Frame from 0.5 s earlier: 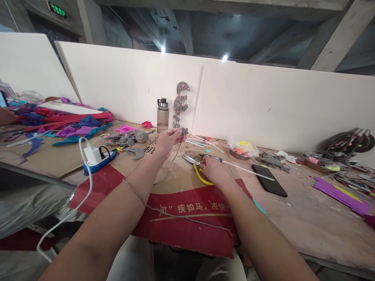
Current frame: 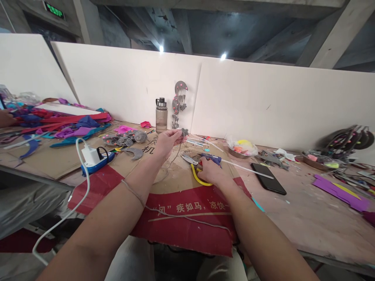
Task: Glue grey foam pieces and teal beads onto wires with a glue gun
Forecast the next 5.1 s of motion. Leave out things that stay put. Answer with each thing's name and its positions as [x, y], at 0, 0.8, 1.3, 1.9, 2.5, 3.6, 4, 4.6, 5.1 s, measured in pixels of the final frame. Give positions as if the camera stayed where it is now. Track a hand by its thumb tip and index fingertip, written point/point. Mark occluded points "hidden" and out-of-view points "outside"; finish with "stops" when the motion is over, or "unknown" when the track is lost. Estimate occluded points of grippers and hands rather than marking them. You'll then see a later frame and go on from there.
blue hot glue gun: [212, 159] [212, 159] [215, 148] [218, 136] [206, 136] stops
small grey foam star on a string: [185, 133] [186, 134] [189, 140] [187, 139] [184, 137] stops
left hand: [184, 131]/[183, 133] [185, 133]/[184, 135] [190, 139]/[187, 140] [187, 138]/[185, 140] [185, 135]/[182, 138] stops
right hand: [201, 172]/[201, 164] [210, 159]/[210, 161] unknown

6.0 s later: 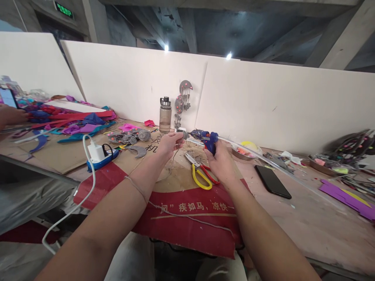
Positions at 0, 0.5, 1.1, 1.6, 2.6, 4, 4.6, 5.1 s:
blue hot glue gun: [208, 139] hidden hidden [200, 158] stops
small grey foam star on a string: [186, 135] [188, 135] [197, 139] [199, 142] [201, 144] [198, 143] [202, 147] [203, 146]
left hand: [185, 135]/[183, 136] [189, 134]/[186, 137] [194, 140]/[194, 139] [202, 143]/[199, 141] [201, 144]/[200, 145] [197, 144]/[196, 145] [203, 146]/[203, 148] [202, 146]/[202, 147]

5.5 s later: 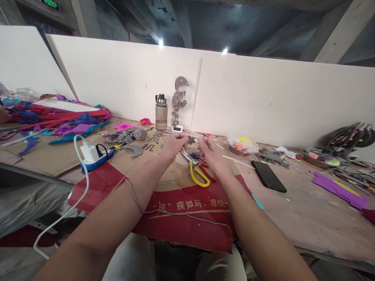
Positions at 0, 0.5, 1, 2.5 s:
scissors with yellow and red handles: [196, 168] [196, 168] [196, 168] [199, 148]
small grey foam star on a string: [192, 140] [179, 129] stops
left hand: [190, 139]/[188, 140] [178, 128]/[176, 129] [176, 128]/[174, 129] [176, 125]/[174, 128]

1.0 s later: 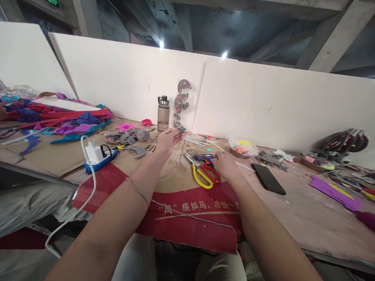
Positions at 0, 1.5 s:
scissors with yellow and red handles: [199, 169] [204, 150]

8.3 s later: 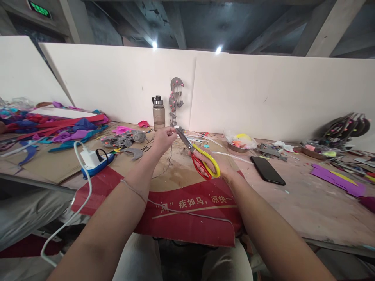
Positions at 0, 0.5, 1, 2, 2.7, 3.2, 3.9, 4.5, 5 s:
scissors with yellow and red handles: hidden [198, 154] [200, 153] [202, 151] [194, 175] stops
blue hot glue gun: hidden hidden hidden [200, 150] [200, 150] [200, 150] [200, 150] [203, 155] [212, 138]
small grey foam star on a string: [177, 130] [177, 131] [178, 131] [173, 131] [196, 144] [210, 142] [199, 143] [189, 137] [189, 144]
left hand: [177, 136]/[178, 135] [177, 136]/[178, 135] [177, 133]/[177, 133] [174, 132]/[168, 137] [195, 146]/[193, 147] [203, 172]/[203, 167] [200, 142]/[198, 148] [193, 138]/[189, 141] [192, 143]/[187, 146]

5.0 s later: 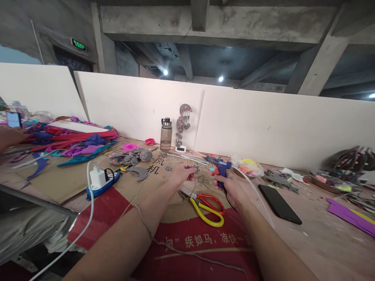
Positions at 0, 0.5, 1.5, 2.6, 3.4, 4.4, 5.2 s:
small grey foam star on a string: [196, 169] [194, 164] stops
left hand: [200, 168]/[195, 171] [196, 164]/[192, 166] [192, 161]/[190, 162] [195, 161]/[191, 162] stops

